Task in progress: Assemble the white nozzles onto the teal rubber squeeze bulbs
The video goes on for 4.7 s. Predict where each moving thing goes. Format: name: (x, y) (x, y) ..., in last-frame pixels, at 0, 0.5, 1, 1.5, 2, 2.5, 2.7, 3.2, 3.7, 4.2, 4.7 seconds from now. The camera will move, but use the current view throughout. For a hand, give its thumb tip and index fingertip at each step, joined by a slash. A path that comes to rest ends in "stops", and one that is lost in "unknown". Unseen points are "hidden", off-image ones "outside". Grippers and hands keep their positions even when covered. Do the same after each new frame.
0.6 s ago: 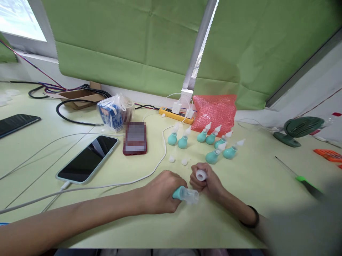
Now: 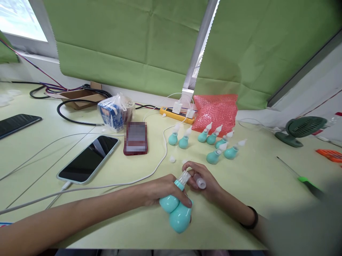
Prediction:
teal rubber bulb: (180, 218) (185, 242) (190, 245) (187, 247) (190, 244) (177, 164) (174, 159) (179, 171) (182, 176) (196, 171) (197, 138)
teal rubber bulb: (170, 201) (174, 223) (177, 229) (175, 231) (178, 228) (167, 164) (164, 161) (169, 173) (172, 177) (183, 165) (206, 142)
clear plastic nozzle tube: (200, 182) (192, 196) hidden hidden hidden (203, 160) (197, 159) (200, 176) stops
clear plastic nozzle tube: (184, 178) hidden hidden hidden hidden hidden hidden (193, 160) stops
left hand: (193, 208)/(189, 203) (199, 234)/(194, 223) (202, 239)/(196, 229) (201, 245)/(197, 235) (204, 250)/(198, 237) (185, 168)/(183, 164) (180, 161)/(179, 157) (182, 176)/(184, 166) (182, 188)/(181, 154) (182, 186)/(179, 155) (175, 171)/(179, 161)
right hand: (189, 166)/(185, 173) (185, 195)/(189, 204) (185, 195)/(196, 206) (185, 202)/(200, 208) (184, 192)/(198, 208) (194, 156)/(201, 165) (193, 156)/(197, 162) (194, 155)/(196, 159) (176, 190)/(174, 169) (189, 164)/(191, 163) (194, 133)/(207, 135)

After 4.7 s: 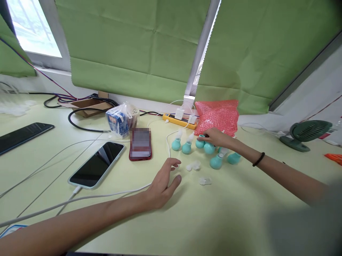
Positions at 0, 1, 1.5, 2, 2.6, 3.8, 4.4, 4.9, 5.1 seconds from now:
teal rubber bulb: (216, 162) (216, 162) (216, 162) (181, 188) (174, 175) (172, 186) (174, 189) stops
white nozzle tip: (226, 152) (226, 152) (219, 167) (210, 188) (197, 168) hidden hidden hidden hidden
clear plastic nozzle tube: (221, 155) (221, 155) (221, 155) (196, 188) (184, 168) (180, 170) stops
left hand: (180, 176)/(183, 167) (181, 180)/(186, 170) (180, 181)/(186, 173) (189, 198)/(188, 171) (182, 175)/(182, 168) (182, 171)/(180, 173) (183, 171)/(177, 174) stops
right hand: (197, 139)/(210, 141) (202, 145)/(202, 141) (218, 151)/(222, 147) (205, 187)/(206, 183) (193, 156)/(197, 168) (184, 176)/(182, 173) (186, 175)/(183, 174) (188, 176)/(183, 176) (187, 176)/(183, 178)

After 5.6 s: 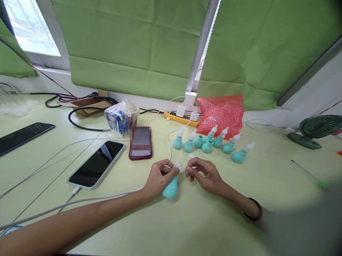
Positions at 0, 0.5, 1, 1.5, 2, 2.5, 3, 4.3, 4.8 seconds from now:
teal rubber bulb: (171, 189) (172, 192) (168, 176) (171, 173) (180, 191) (179, 190) (179, 180) (214, 155) (214, 155)
teal rubber bulb: (188, 146) (188, 146) (188, 146) (188, 146) (188, 146) (188, 146) (188, 146) (188, 146) (184, 158)
clear plastic nozzle tube: (177, 167) (179, 169) (173, 164) (184, 171) (191, 188) (195, 160) hidden hidden hidden
white nozzle tip: (193, 134) (193, 134) (193, 134) (193, 134) (193, 134) (193, 134) (193, 134) (193, 134) (204, 143)
clear plastic nozzle tube: hidden hidden hidden hidden hidden hidden hidden (191, 139) (195, 149)
left hand: (182, 169)/(176, 172) (184, 172)/(179, 175) (178, 165)/(177, 165) (186, 177)/(179, 172) (192, 199)/(186, 191) (192, 197)/(189, 187) (189, 184)/(186, 172) (180, 181)/(187, 175) (182, 179)/(178, 158)
right hand: (188, 169)/(188, 172) (186, 175)/(184, 177) (194, 162)/(191, 162) (188, 170)/(188, 166) (186, 179)/(199, 190) (190, 160)/(202, 169) (186, 178)/(188, 172) (203, 138)/(208, 128) (195, 149)/(204, 150)

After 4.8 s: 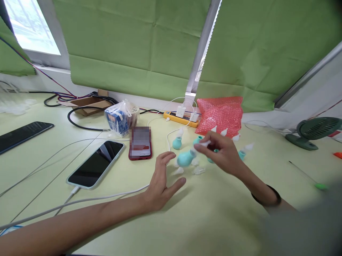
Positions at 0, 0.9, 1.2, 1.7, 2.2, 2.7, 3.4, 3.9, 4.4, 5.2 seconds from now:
teal rubber bulb: (185, 159) (172, 175) (172, 181) (173, 193) (173, 185) (173, 183) (172, 180) (173, 174) (175, 176) (184, 193)
white nozzle tip: (205, 144) (189, 163) hidden hidden hidden hidden hidden hidden hidden hidden
clear plastic nozzle tube: (196, 150) (181, 169) (180, 168) (181, 173) (179, 168) (180, 171) (179, 168) (179, 164) (186, 169) (197, 175)
left hand: (182, 180)/(178, 158) (184, 175)/(182, 172) (179, 171)/(179, 177) (182, 178)/(177, 182) (183, 178)/(176, 178) (183, 181)/(175, 180) (181, 177)/(172, 177) (180, 171)/(175, 171) (185, 177)/(180, 173) (191, 196)/(194, 195)
right hand: (196, 150)/(204, 151) (188, 169)/(185, 163) (188, 176)/(183, 171) (189, 177)/(186, 176) (186, 174)/(183, 173) (185, 174)/(187, 177) (191, 169)/(190, 171) (193, 162)/(190, 165) (188, 165)/(188, 165) (192, 162)/(201, 175)

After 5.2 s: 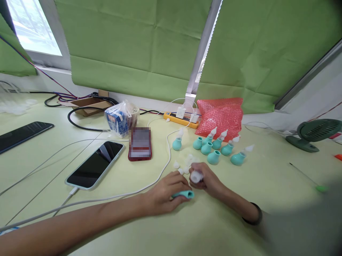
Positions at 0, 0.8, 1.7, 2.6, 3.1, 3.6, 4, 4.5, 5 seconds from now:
teal rubber bulb: (183, 194) (182, 183) (235, 169) (227, 167) stops
teal rubber bulb: (177, 144) (177, 144) (177, 144) (177, 144) (198, 167) (192, 199) (196, 193) (193, 198) (196, 200)
white nozzle tip: (182, 132) (182, 132) (182, 132) (182, 132) (202, 146) (173, 173) hidden hidden hidden
clear plastic nozzle tube: hidden (180, 136) (180, 136) hidden hidden (184, 191) (186, 186) (186, 178) (187, 177)
left hand: (191, 198)/(194, 197) (189, 188)/(191, 180) (179, 183)/(185, 175) (177, 184)/(183, 183) (177, 174)/(173, 176) (176, 163)/(171, 184) (174, 170)/(179, 160) (182, 180)/(190, 170) (180, 179)/(187, 177)
right hand: (191, 163)/(200, 176) (188, 159)/(191, 160) (236, 163)/(244, 165) (175, 147)/(173, 134) (196, 166)/(189, 165) (188, 199)/(179, 187) (182, 191)/(182, 190) (186, 193)/(183, 180) (185, 186)/(184, 181)

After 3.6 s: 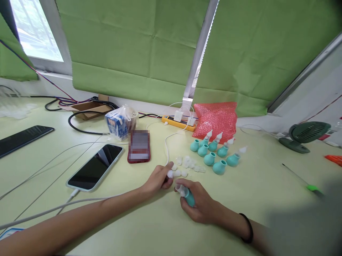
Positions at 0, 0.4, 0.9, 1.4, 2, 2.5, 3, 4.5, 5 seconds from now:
teal rubber bulb: (189, 197) (192, 192) (189, 197) (192, 198) (190, 196) (190, 197) (188, 198) (185, 208) (180, 228)
clear plastic nozzle tube: (181, 190) (183, 186) (183, 178) (184, 177) (183, 176) (183, 177) (179, 179) hidden (158, 213)
left hand: (173, 164)/(169, 184) (172, 171)/(177, 161) (179, 180)/(187, 170) (177, 179)/(183, 177) (180, 181)/(184, 178) (177, 180)/(179, 179) (173, 166)/(175, 167) (172, 164)/(171, 168) (169, 174)/(175, 173)
right hand: (185, 198)/(176, 186) (179, 191)/(179, 190) (183, 192)/(180, 180) (182, 186)/(182, 181) (180, 186)/(183, 180) (181, 187)/(182, 181) (180, 192)/(179, 178) (177, 215)/(175, 204) (173, 243)/(170, 225)

